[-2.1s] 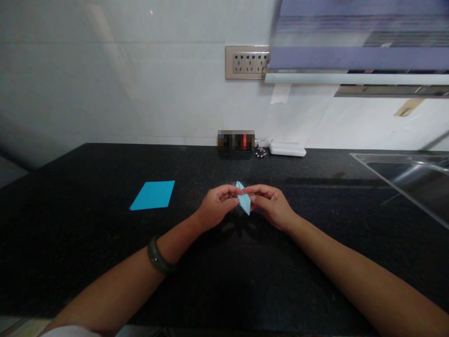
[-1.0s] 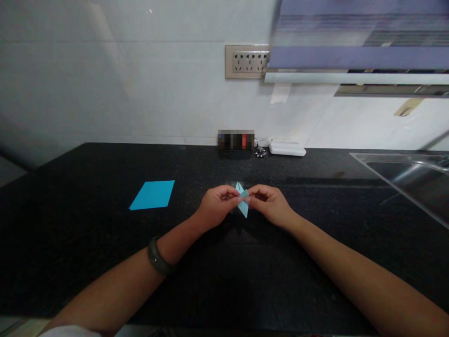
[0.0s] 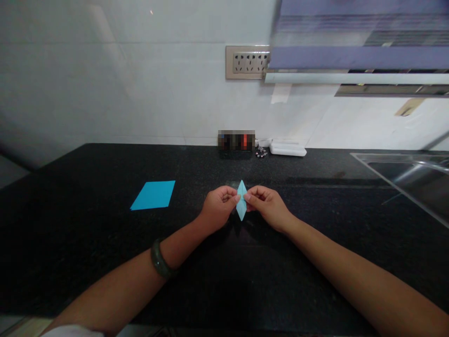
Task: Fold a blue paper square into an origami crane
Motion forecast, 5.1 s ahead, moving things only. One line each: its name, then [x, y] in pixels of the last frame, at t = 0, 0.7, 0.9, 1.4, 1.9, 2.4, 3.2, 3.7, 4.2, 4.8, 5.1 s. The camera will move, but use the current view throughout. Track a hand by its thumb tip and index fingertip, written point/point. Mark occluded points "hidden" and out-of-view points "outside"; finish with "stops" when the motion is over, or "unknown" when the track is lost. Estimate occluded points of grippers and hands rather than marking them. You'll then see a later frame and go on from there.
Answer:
left hand: [240, 197]/[239, 197] [240, 197]/[238, 199] [240, 197]/[237, 195] [240, 197]/[234, 189] [239, 198]/[234, 191] [241, 197]/[236, 189] [241, 195]/[241, 201] [241, 192]/[241, 198] [240, 193]/[243, 202] [242, 198]/[240, 191] [239, 196]/[236, 189]
right hand: [246, 197]/[247, 200] [245, 196]/[246, 201] [245, 196]/[245, 204] [246, 197]/[245, 203] [245, 197]/[246, 204] [245, 198]/[248, 205] [241, 205]/[247, 212] [242, 203]/[241, 210] [244, 209]/[238, 199] [246, 197]/[246, 197] [248, 204]/[242, 198]

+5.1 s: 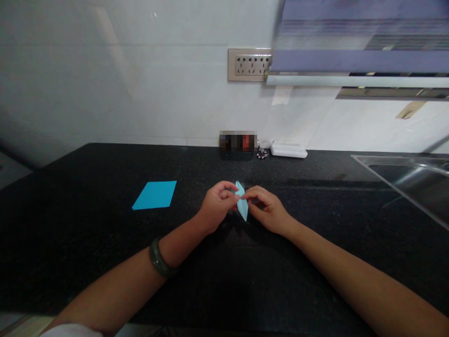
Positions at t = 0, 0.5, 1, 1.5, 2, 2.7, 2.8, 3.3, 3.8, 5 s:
left hand: [241, 197]/[238, 190] [244, 205]/[244, 198] [244, 199]/[242, 200] [244, 198]/[238, 188] [243, 198]/[237, 186] [244, 197]/[243, 204] [246, 198]/[244, 207] [244, 198]/[243, 205] [246, 199]/[242, 206] [239, 193]/[240, 199]
right hand: [249, 205]/[244, 199] [249, 200]/[247, 203] [249, 200]/[247, 202] [247, 200]/[247, 201] [245, 200]/[243, 202] [238, 210]/[242, 212] [238, 210]/[242, 215] [242, 206]/[242, 217] [239, 211]/[241, 220] [243, 205]/[240, 212]

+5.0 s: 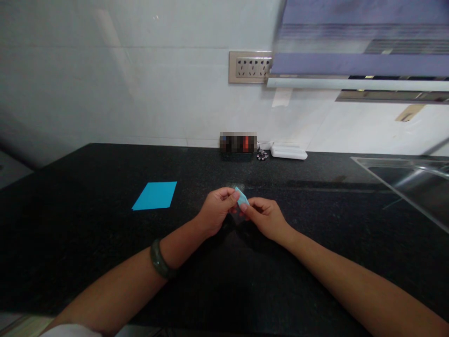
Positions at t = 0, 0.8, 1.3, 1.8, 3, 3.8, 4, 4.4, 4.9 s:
light blue folded origami paper: [242, 198] [240, 199] [245, 196] [250, 194] [249, 204] [250, 206] [249, 206] [249, 206] [246, 193]
left hand: [240, 194]/[240, 200] [241, 194]/[241, 200] [243, 200]/[243, 210] [247, 203]/[248, 211] [254, 214]/[249, 224] [255, 216]/[246, 227] [253, 215]/[243, 226] [253, 214]/[243, 225] [245, 199]/[245, 203]
right hand: [243, 206]/[241, 213] [241, 209]/[240, 213] [248, 200]/[245, 210] [252, 196]/[250, 206] [252, 197]/[256, 208] [252, 196]/[253, 210] [252, 197]/[251, 207] [252, 197]/[254, 205] [251, 196]/[251, 201]

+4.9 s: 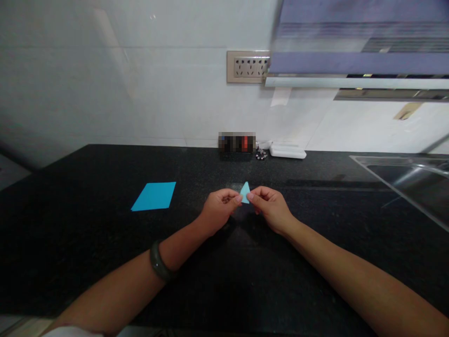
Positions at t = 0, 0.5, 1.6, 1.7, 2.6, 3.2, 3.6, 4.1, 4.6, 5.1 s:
left hand: [243, 198]/[244, 202] [241, 195]/[241, 198] [245, 201]/[245, 200] [245, 203]/[247, 199] [239, 205]/[242, 202] [239, 205]/[244, 204] [242, 202]/[243, 191] [243, 199]/[241, 199] [247, 208]/[245, 212] [248, 213]/[243, 218]
right hand: [249, 196]/[249, 201] [247, 200]/[246, 206] [248, 200]/[251, 204] [249, 200]/[251, 204] [251, 206]/[243, 195] [250, 208]/[244, 203] [249, 204]/[245, 202] [247, 199]/[248, 205] [247, 202]/[248, 208] [243, 208]/[245, 209]

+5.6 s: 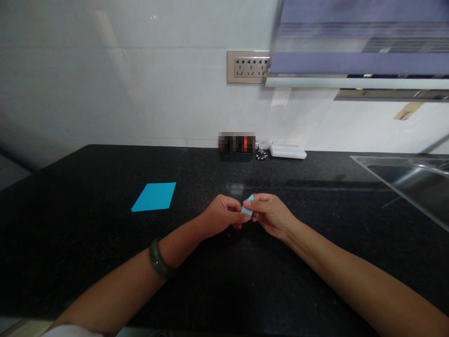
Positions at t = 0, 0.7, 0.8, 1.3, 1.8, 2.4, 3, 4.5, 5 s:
light blue folded origami paper: [248, 206] [248, 201] [249, 202] [248, 208] [244, 195] [244, 195] [247, 200] [241, 193] [242, 192]
left hand: [250, 218]/[243, 222] [249, 215]/[244, 217] [250, 216]/[245, 219] [252, 218]/[243, 223] [248, 205]/[246, 213] [244, 200]/[242, 211] [246, 203]/[242, 216] [241, 196]/[242, 201] [243, 201]/[242, 199]
right hand: [244, 204]/[249, 209] [242, 207]/[246, 210] [242, 207]/[248, 212] [248, 196]/[250, 209] [247, 198]/[249, 206] [247, 201]/[250, 213] [249, 198]/[251, 209] [247, 201]/[247, 207] [250, 200]/[250, 198]

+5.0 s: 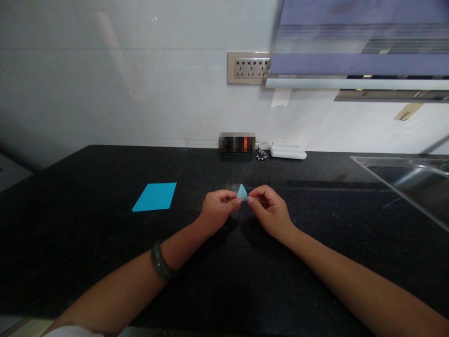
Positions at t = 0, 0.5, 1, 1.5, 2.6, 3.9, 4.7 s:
light blue folded origami paper: [242, 193] [244, 193] [245, 196] [245, 199] [244, 199] [244, 202] [245, 197]
left hand: [243, 201]/[242, 199] [244, 202]/[240, 193] [246, 205]/[243, 197] [242, 203]/[241, 201] [245, 204]/[244, 205] [246, 200]/[252, 208] [244, 205]/[245, 200]

